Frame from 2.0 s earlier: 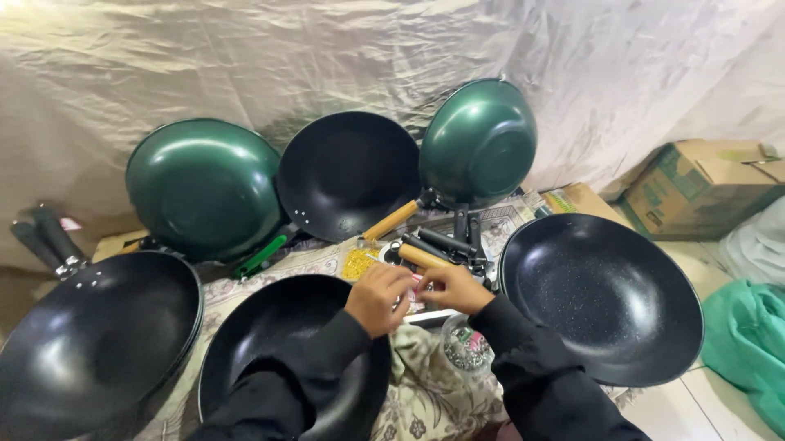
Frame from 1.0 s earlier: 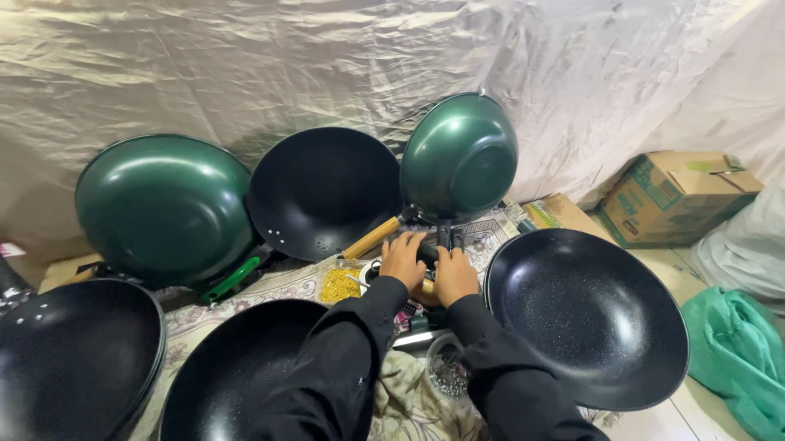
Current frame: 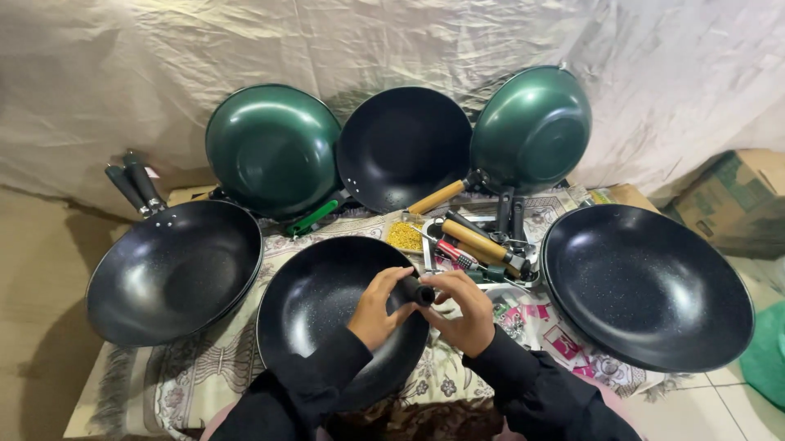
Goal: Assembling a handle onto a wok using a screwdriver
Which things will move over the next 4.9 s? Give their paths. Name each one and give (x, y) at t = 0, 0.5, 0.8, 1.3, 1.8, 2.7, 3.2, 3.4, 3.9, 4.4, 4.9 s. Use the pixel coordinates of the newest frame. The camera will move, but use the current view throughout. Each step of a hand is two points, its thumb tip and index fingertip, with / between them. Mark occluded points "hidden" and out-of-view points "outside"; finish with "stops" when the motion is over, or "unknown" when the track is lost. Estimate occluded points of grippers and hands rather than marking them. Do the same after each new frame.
black speckled wok: (340, 318) (340, 318) (340, 318) (340, 318) (340, 318) (340, 318) (324, 322) stops
black cylindrical handle: (413, 290) (410, 313) (425, 315) (430, 312) (423, 308) (468, 280) (465, 287) (463, 288) (464, 292) (460, 313) (457, 316)
left hand: (419, 306)/(413, 269) (416, 336)/(415, 307) (418, 338)/(414, 299) (415, 328)/(422, 298) (428, 347)/(416, 304) (421, 350)/(419, 334) (435, 339)/(444, 304) (442, 339)/(438, 319) (432, 325)/(429, 308) stops
right hand: (417, 301)/(422, 277) (413, 327)/(422, 284) (428, 304)/(445, 253) (440, 292)/(442, 270) (427, 309)/(432, 293) (462, 289)/(457, 272) (461, 298)/(456, 279) (458, 299)/(452, 280) (462, 303)/(453, 283) (460, 322)/(455, 306) (455, 325)/(452, 309)

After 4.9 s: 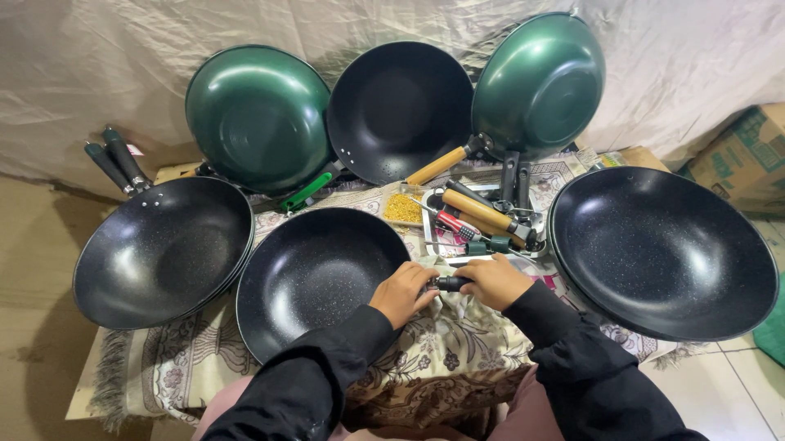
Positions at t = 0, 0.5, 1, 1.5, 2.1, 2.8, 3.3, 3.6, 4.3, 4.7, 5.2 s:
black cylindrical handle: (464, 283) (460, 284) (460, 281) (463, 261) (462, 266) (468, 263) (468, 263) (468, 263) hidden hidden hidden
green end cap with long eye bolt: (475, 247) (475, 247) (475, 247) (475, 247) (475, 247) (475, 247) (479, 228) (460, 237) (442, 271) (441, 266) (448, 274)
left hand: (438, 292)/(436, 273) (439, 293)/(437, 272) (442, 291)/(438, 271) (439, 278)/(430, 260) (445, 279)/(439, 260) (449, 247)/(449, 243) (439, 217)/(433, 216) (417, 236)/(409, 236) (424, 279)/(410, 277) (430, 278)/(427, 270) (432, 291)/(437, 283)
right hand: (461, 292)/(458, 276) (456, 292)/(452, 276) (451, 294)/(448, 275) (492, 270)/(484, 245) (482, 267)/(485, 241) (490, 232)/(483, 232) (494, 231)/(486, 226) (475, 244)/(471, 228) (458, 258)/(455, 250) (462, 247)/(457, 241) (468, 251)/(456, 248)

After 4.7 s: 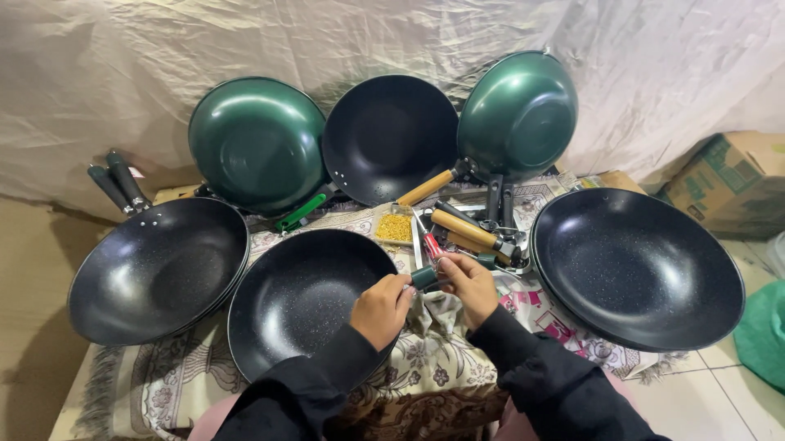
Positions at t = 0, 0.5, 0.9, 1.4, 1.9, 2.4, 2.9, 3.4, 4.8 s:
black speckled wok: (314, 312) (314, 312) (315, 310) (308, 316) (304, 335) (305, 337) (305, 339) (304, 340) (295, 336)
black cylindrical handle: hidden hidden (454, 277) (453, 268) (433, 262) stops
green end cap with long eye bolt: (423, 277) (429, 285) (490, 240) (556, 222) (532, 221) (509, 228) (473, 244) (471, 245) (460, 244)
left hand: (413, 290)/(410, 282) (416, 303)/(420, 294) (416, 294)/(414, 280) (422, 287)/(413, 264) (418, 280)/(398, 268) (418, 282)/(398, 268) (416, 282)/(406, 275) (414, 279)/(404, 273) (465, 258)/(453, 235)
right hand: (444, 261)/(439, 255) (450, 265)/(438, 262) (509, 221)/(502, 221) (583, 206)/(575, 205) (553, 204)/(545, 204) (529, 214)/(522, 212) (492, 226)/(483, 224) (485, 227)/(477, 223) (473, 232)/(467, 239)

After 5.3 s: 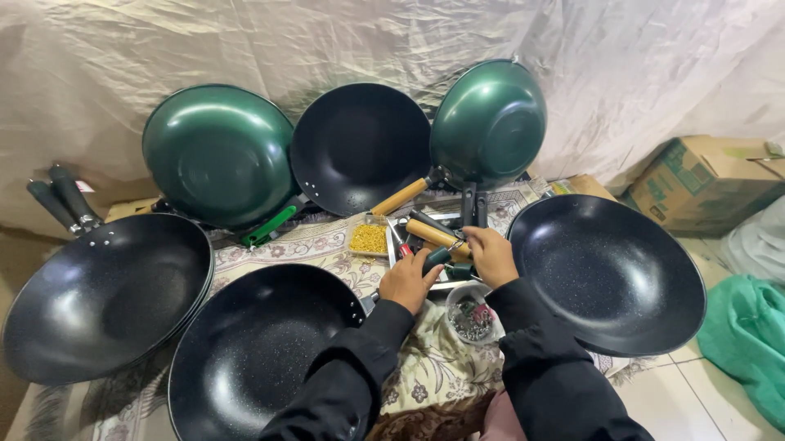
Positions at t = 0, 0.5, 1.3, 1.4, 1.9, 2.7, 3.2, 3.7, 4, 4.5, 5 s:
right hand: (471, 240)/(463, 232) (460, 241)/(465, 251) (463, 236)/(464, 252) (460, 234)/(461, 250) (464, 233)/(467, 252) (462, 234)/(462, 249) (465, 237)/(467, 247) (460, 237)/(460, 245) (465, 239)/(465, 236) (464, 245)/(467, 251) (470, 245)/(463, 239)

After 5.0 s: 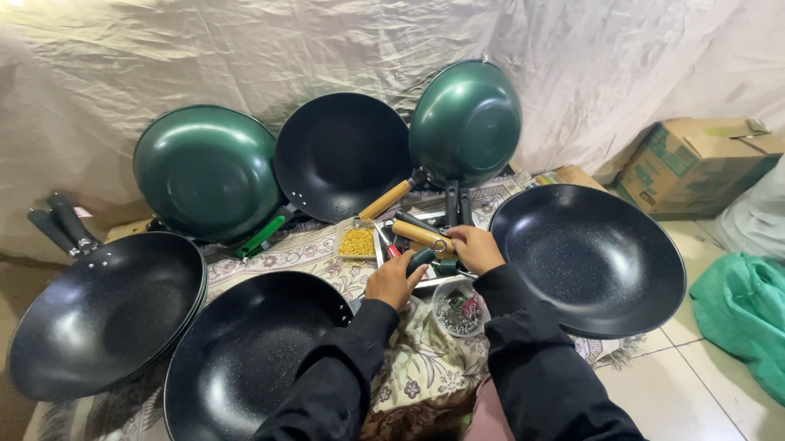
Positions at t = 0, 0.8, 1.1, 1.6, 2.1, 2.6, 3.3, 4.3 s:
right hand: (454, 243)/(447, 238) (457, 249)/(442, 249) (453, 247)/(445, 230) (452, 254)/(438, 233) (448, 253)/(438, 234) (448, 255)/(438, 236) (454, 252)/(439, 254) (445, 252)/(430, 240)

